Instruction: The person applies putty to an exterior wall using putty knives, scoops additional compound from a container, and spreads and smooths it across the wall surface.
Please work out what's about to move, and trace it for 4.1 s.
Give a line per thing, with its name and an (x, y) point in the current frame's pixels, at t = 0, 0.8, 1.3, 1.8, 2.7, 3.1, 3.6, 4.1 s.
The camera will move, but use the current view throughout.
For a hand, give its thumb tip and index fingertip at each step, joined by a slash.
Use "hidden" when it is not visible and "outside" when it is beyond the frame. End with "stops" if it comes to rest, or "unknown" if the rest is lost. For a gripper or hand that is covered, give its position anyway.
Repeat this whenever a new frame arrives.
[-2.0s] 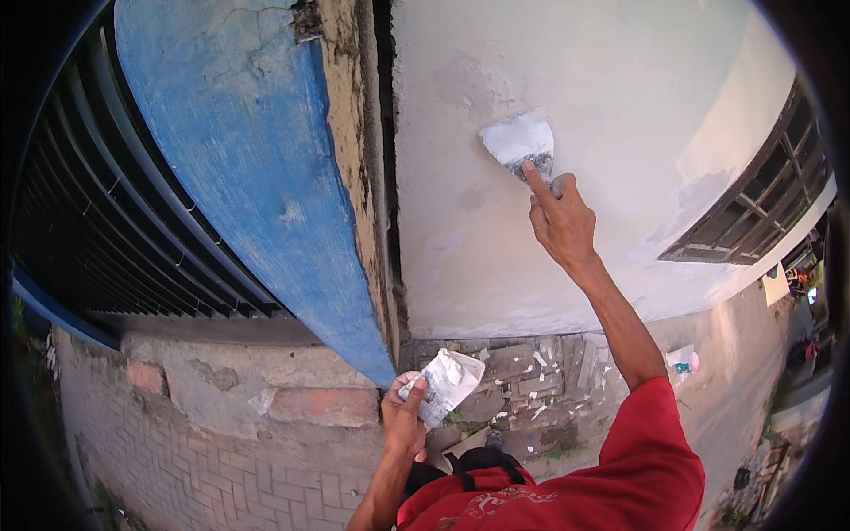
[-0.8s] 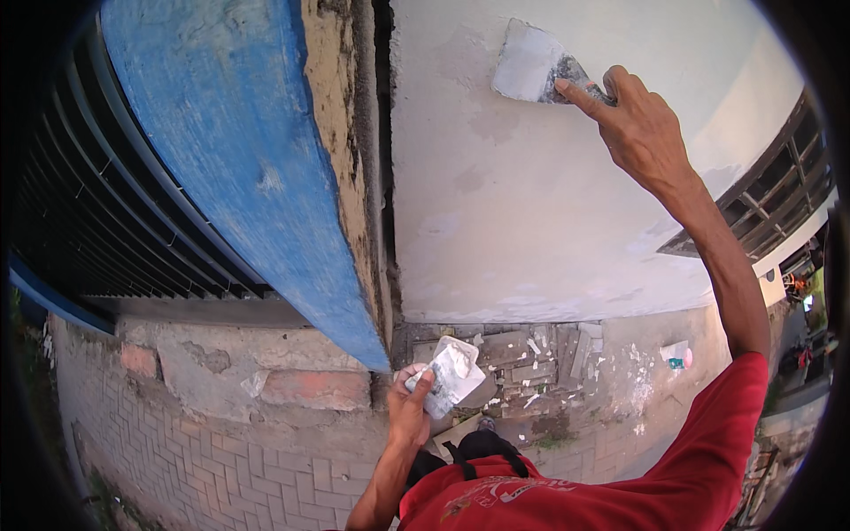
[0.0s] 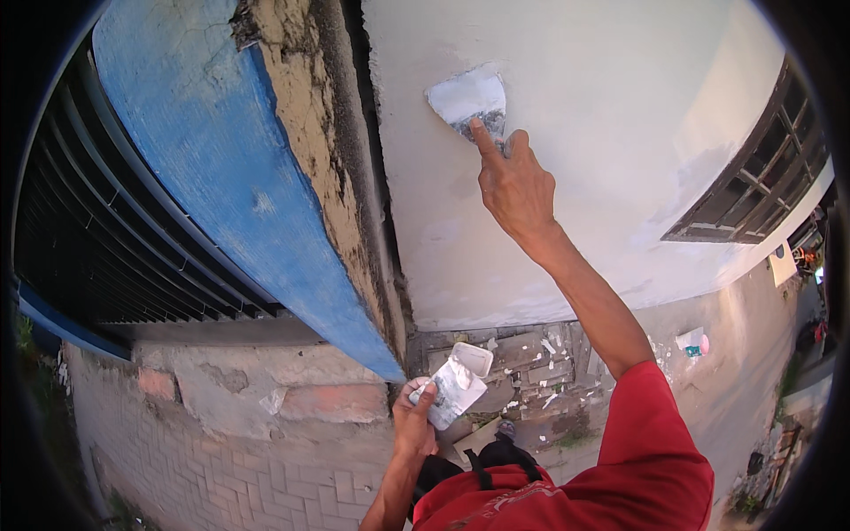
putty knife with dark handle: (478, 117) (556, 252) (549, 316) (532, 128) (455, 174) (517, 130) (513, 89) (526, 101)
wide putty-smeared scraper blade: (450, 392) (450, 328) (449, 314) (427, 363) (412, 385) (419, 385) (438, 378) (431, 384)
left hand: (432, 386)/(429, 381) (432, 336)/(422, 324) (435, 324)/(421, 309) (413, 371)/(402, 360) (396, 390)/(386, 380) (405, 389)/(396, 378) (421, 380)/(414, 371) (415, 389)/(407, 378)
right hand: (494, 167)/(478, 123) (586, 291)/(565, 251) (585, 345)/(558, 321) (548, 166)/(539, 131) (442, 211)/(458, 167) (504, 173)/(525, 130) (532, 134)/(522, 87) (512, 139)/(529, 96)

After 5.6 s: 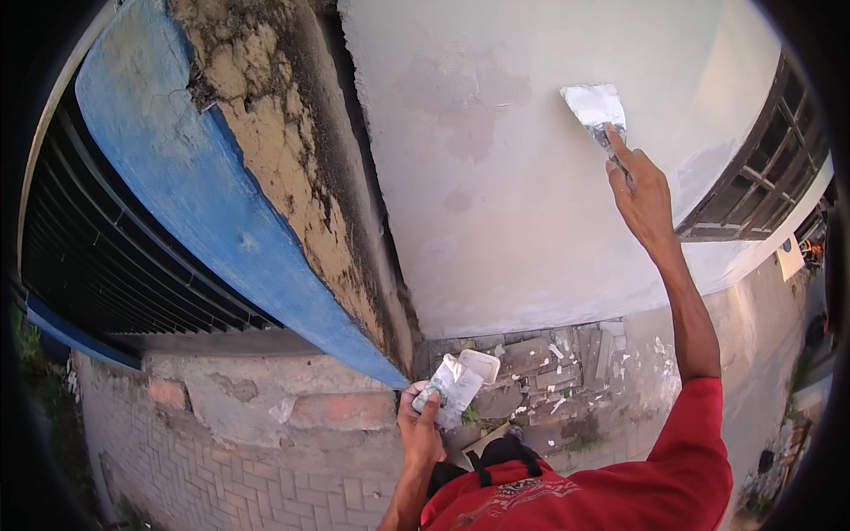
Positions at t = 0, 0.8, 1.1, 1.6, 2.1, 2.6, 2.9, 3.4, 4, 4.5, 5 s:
putty knife with dark handle: (604, 126) (500, 125) (518, 170) (450, 164) (478, 142) (486, 174) (490, 175) (514, 183) (572, 255) (668, 216) (647, 75)
wide putty-smeared scraper blade: (449, 392) (424, 412) (424, 412) (412, 424) (407, 427) (420, 416) (429, 407) (439, 393) (457, 409) (497, 418) (475, 419)
left hand: (432, 395)/(424, 387) (409, 416)/(401, 406) (410, 416)/(402, 407) (397, 429)/(390, 419) (394, 431)/(387, 422) (404, 420)/(397, 409) (412, 409)/(409, 397) (418, 392)/(429, 377) (444, 410)/(449, 394) (486, 424)/(486, 406) (466, 428)/(462, 411)
right hand: (611, 165)/(603, 127) (522, 161)/(506, 128) (523, 203)/(517, 168) (431, 188)/(464, 164) (483, 191)/(483, 148) (491, 209)/(491, 168) (491, 218)/(493, 178) (518, 219)/(520, 184) (584, 278)/(579, 252) (675, 245)/(671, 214) (643, 111)/(645, 78)

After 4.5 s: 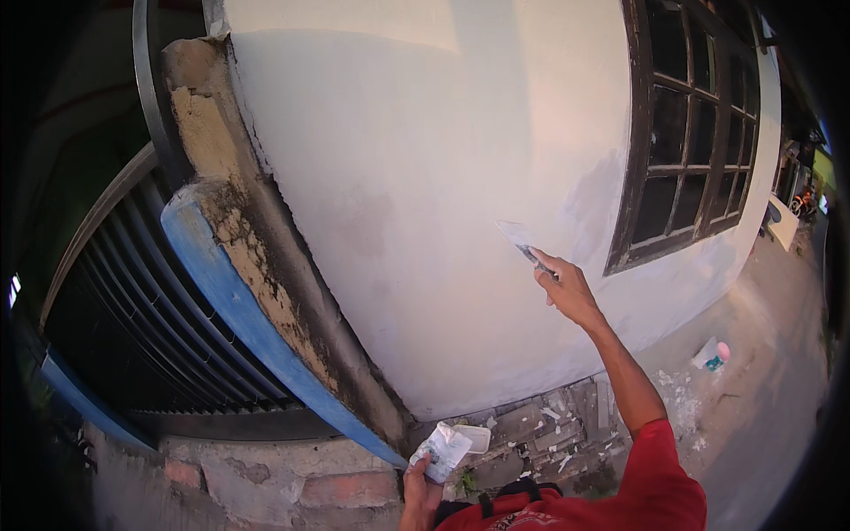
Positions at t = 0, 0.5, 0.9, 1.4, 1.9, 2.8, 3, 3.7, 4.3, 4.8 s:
putty knife with dark handle: (526, 250) (488, 147) (496, 148) (491, 150) (510, 185) (492, 195) (501, 131) (491, 238) (556, 469) (514, 427)
wide putty-smeared scraper blade: (441, 453) (424, 456) (418, 440) (425, 399) (420, 401) (410, 401) (414, 404) (417, 403) (445, 419) (477, 428)
left hand: (428, 457)/(431, 444) (413, 462)/(413, 450) (409, 446)/(409, 434) (413, 402)/(417, 391) (407, 401)/(412, 392) (396, 403)/(403, 393) (401, 403)/(407, 395) (406, 404)/(413, 394) (432, 417)/(440, 410) (464, 420)/(470, 418)
right hand: (538, 270)/(534, 247) (493, 177)/(488, 149) (502, 180)/(501, 154) (495, 186)/(496, 154) (499, 203)/(505, 176) (495, 210)/(503, 183) (489, 151)/(504, 130) (499, 272)/(500, 243) (558, 456)/(553, 459) (528, 446)/(524, 425)

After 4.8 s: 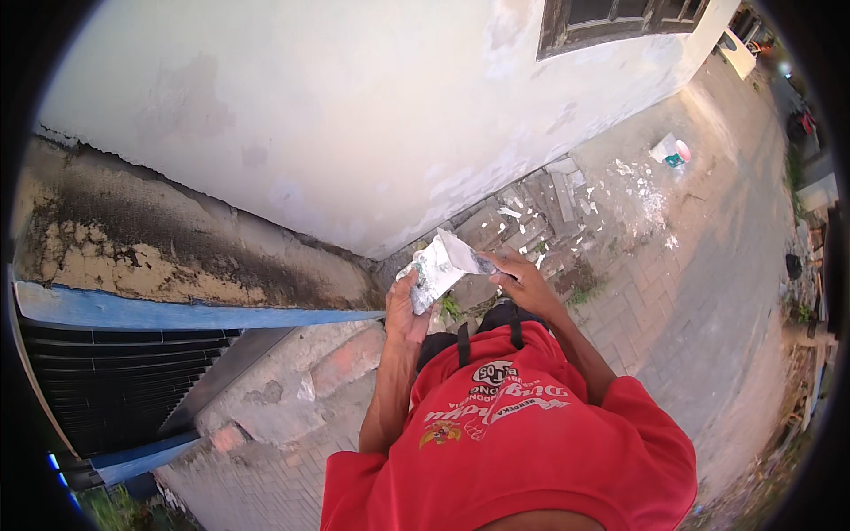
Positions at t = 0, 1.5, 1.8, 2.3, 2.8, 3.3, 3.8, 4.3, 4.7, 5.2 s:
putty knife with dark handle: (474, 262) (504, 223) (528, 144) (469, 115) (479, 109) (486, 102) (460, 105) (473, 113) (487, 113) (470, 95)
wide putty-smeared scraper blade: (430, 275) (414, 210) (411, 252) (398, 308) (399, 303) (400, 301) (404, 298) (402, 306) (401, 314) (402, 314)
left hand: (412, 271)/(418, 264) (403, 216)/(400, 204) (397, 258)/(393, 249) (384, 313)/(383, 307) (386, 311)/(383, 303) (387, 309)/(386, 302) (389, 306)/(388, 299) (389, 312)/(386, 304) (387, 321)/(381, 312) (389, 318)/(385, 311)
right hand: (498, 282)/(485, 257) (535, 243)/(519, 219) (531, 156)/(528, 144) (470, 123)/(470, 113) (481, 118)/(474, 114) (487, 109)/(487, 99) (455, 114)/(465, 104) (474, 122)/(473, 113) (481, 123)/(477, 119) (462, 103)/(476, 95)

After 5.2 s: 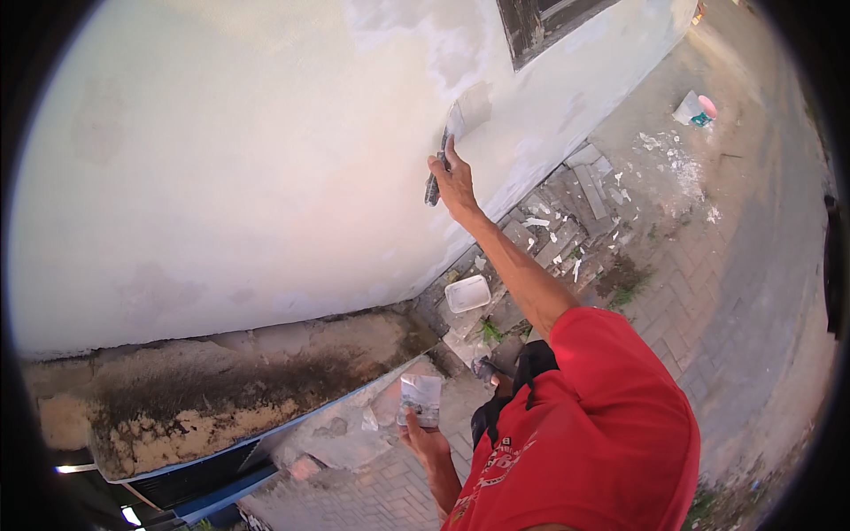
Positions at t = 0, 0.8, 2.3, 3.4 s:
putty knife with dark handle: (445, 145) (490, 144) (487, 137) (517, 84)
wide putty-smeared scraper blade: (420, 401) (417, 396) (419, 405) (424, 384)
right hand: (436, 162)/(454, 139) (472, 156)/(477, 141) (480, 150)/(477, 133) (502, 95)/(502, 81)

